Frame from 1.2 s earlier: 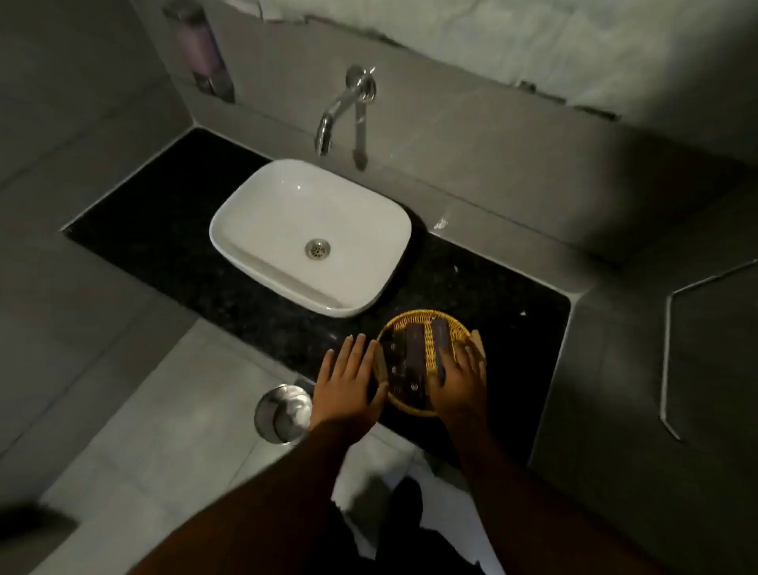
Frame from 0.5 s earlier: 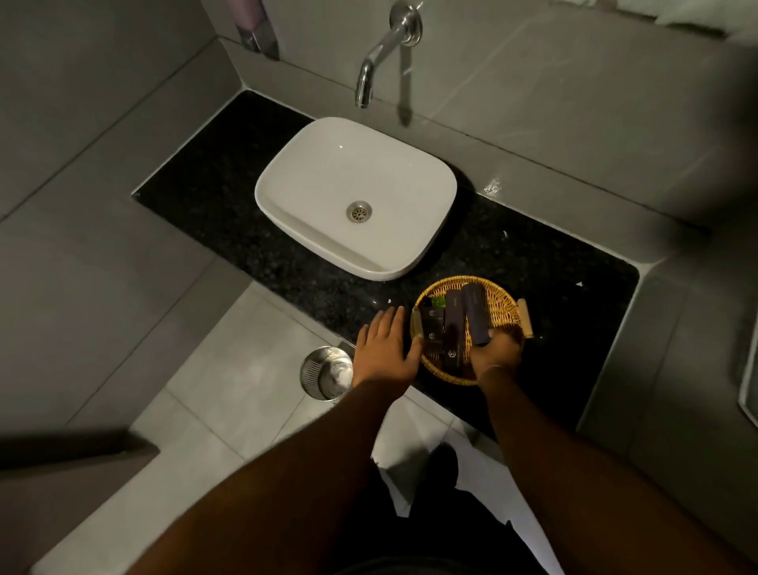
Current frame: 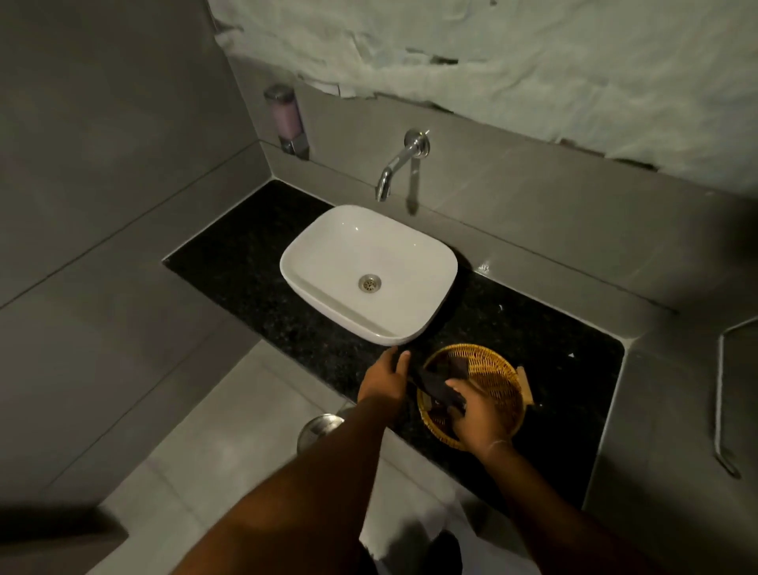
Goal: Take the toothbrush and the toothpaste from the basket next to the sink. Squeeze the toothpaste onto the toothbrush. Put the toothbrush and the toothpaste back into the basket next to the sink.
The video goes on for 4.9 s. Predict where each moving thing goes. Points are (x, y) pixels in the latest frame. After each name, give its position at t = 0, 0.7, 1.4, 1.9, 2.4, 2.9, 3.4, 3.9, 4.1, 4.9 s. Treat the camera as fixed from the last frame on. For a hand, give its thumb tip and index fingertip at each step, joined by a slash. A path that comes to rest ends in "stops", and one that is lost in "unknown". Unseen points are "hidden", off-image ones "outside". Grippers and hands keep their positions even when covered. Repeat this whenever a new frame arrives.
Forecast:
dark cardboard toothbrush box: (436, 387) (431, 369) (427, 391) (384, 385) (390, 369) (386, 361) (355, 386) (300, 433) (301, 435) (316, 438)
white toothbrush: hidden hidden hidden hidden hidden hidden (415, 421) (388, 420) (388, 432) (380, 421)
small toothpaste tube: hidden hidden hidden hidden hidden hidden (426, 425) (406, 428) (405, 441) (394, 415)
left hand: (407, 353)/(404, 354) (397, 345)/(409, 366) (443, 410)/(439, 381) (426, 416)/(415, 394) (421, 410)/(417, 398) (421, 406)/(416, 384) (355, 408)/(357, 382) (297, 451)/(286, 440) (292, 447)/(283, 432) (359, 359)/(357, 369)
right hand: (454, 410)/(446, 386) (442, 405)/(441, 379) (430, 367)/(421, 380) (428, 401)/(423, 415) (422, 402)/(418, 418) (421, 399)/(416, 426) (421, 411)/(431, 440) (406, 419)/(412, 443) (404, 431)/(406, 453) (402, 400)/(412, 423)

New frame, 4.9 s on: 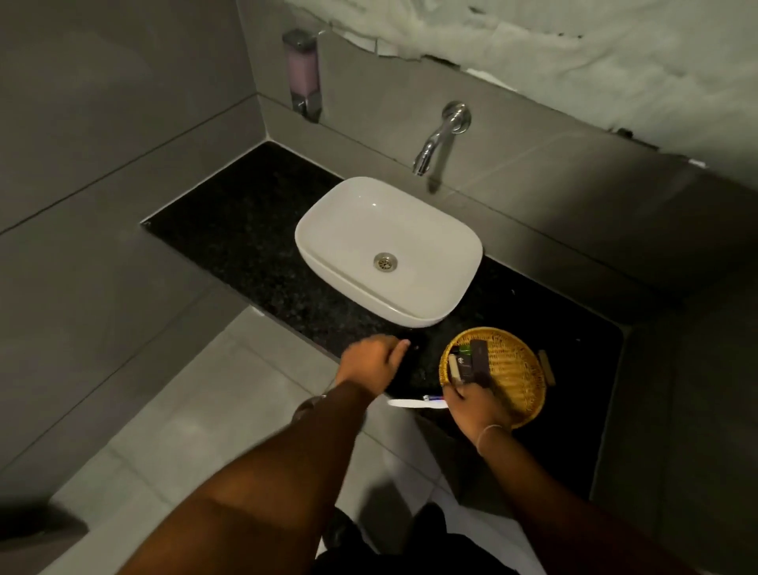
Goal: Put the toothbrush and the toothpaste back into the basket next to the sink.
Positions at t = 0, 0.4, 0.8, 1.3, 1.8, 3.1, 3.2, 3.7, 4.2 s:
white toothbrush: (420, 404) (474, 394) (505, 397) (509, 388) (508, 378) (502, 377) (504, 376) (505, 379) (511, 376)
small toothpaste tube: (435, 398) (485, 390) (520, 396) (535, 377) (533, 373) (518, 377) stops
left hand: (405, 341)/(397, 351) (473, 402)/(463, 384) (494, 397)/(486, 393) (488, 389)/(487, 389) (493, 388)/(489, 398) (501, 383)/(497, 391) (505, 383)/(499, 389) (504, 383)/(499, 389) (505, 372)/(500, 378)
right hand: (446, 383)/(451, 405) (497, 378)/(499, 403) (524, 380)/(525, 403) (553, 365)/(542, 382) (540, 380)/(533, 378) (516, 375)/(510, 383) (514, 381)/(512, 390) (518, 376)/(518, 393) (529, 381)/(524, 389)

